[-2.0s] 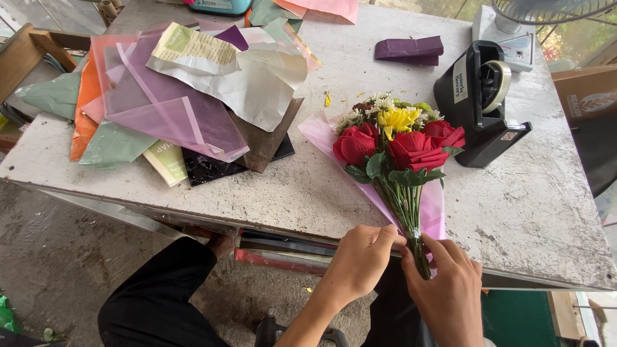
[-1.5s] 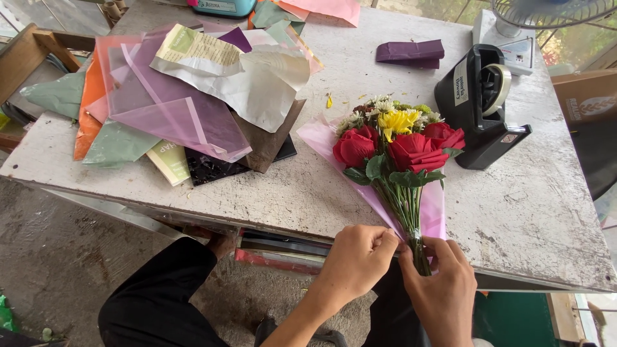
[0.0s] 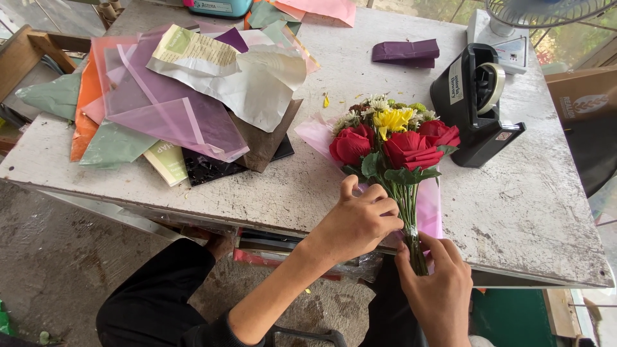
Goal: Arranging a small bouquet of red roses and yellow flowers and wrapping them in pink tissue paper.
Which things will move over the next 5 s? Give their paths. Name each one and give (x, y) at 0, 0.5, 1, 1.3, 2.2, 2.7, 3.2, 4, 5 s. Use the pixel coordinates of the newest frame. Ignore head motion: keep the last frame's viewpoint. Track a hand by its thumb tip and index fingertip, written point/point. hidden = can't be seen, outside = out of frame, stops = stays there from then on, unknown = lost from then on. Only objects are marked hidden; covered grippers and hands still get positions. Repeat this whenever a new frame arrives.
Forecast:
left hand: (387, 225)/(392, 230) (379, 221)/(392, 231) (381, 225)/(393, 231) (383, 222)/(394, 232) (389, 224)/(405, 230) (400, 215)/(403, 227) (403, 222)/(387, 233) (399, 224)/(392, 236) (406, 223)/(404, 234)

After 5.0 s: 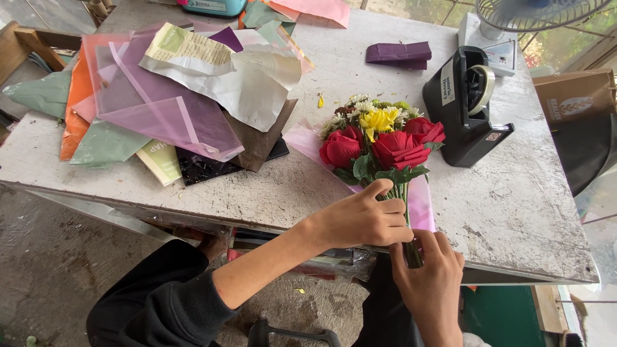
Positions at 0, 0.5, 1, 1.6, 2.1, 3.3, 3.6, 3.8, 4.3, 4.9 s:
left hand: (400, 221)/(398, 231) (398, 217)/(399, 228) (412, 209)/(405, 226) (412, 208)/(409, 222) (408, 209)/(405, 222) (400, 213)/(391, 234) (404, 212)/(393, 232) (404, 209)/(393, 230) (403, 203)/(396, 227) (402, 211)/(391, 234)
right hand: (396, 244)/(406, 243) (399, 244)/(412, 257) (398, 249)/(412, 254) (400, 250)/(420, 240) (400, 251)/(424, 239) (431, 238)/(431, 218) (424, 243)/(421, 216) (427, 244)/(419, 216) (429, 243)/(404, 220) (445, 229)/(444, 211)

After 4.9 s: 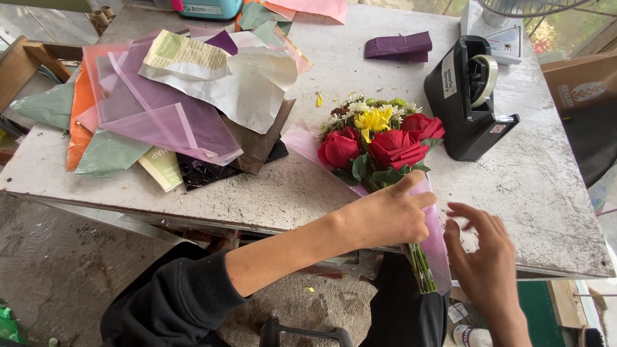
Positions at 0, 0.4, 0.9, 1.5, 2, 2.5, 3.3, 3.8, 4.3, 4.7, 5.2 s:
folded pink tissue paper: (359, 189) (359, 189) (355, 184) (345, 187) (354, 192) (355, 194) (358, 195) (358, 195) (358, 196) (360, 195) (363, 195)
left hand: (402, 209)/(391, 233) (401, 205)/(391, 232) (401, 202)/(395, 224) (378, 238)/(401, 226) (394, 230)/(363, 234) (383, 221)/(372, 229) (376, 225)/(368, 237) (368, 230)/(363, 240) (369, 231)/(362, 242) (366, 227)/(361, 232) (362, 225)/(356, 232)
right hand: (446, 226)/(445, 208) (433, 230)/(434, 209) (423, 244)/(411, 246) (415, 244)/(407, 251) (424, 236)/(414, 223) (393, 242)/(405, 232) (396, 240)/(408, 233) (397, 241)/(407, 233) (405, 236)/(412, 230) (410, 230)/(413, 229) (425, 223)/(425, 223)

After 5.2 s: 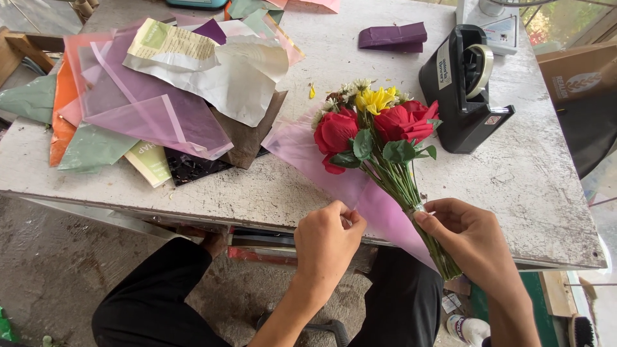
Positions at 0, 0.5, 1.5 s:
left hand: (354, 218)/(348, 226) (379, 216)/(371, 200) (391, 230)/(385, 203)
right hand: (417, 216)/(417, 216) (404, 223)/(406, 221) (413, 217)/(416, 213)

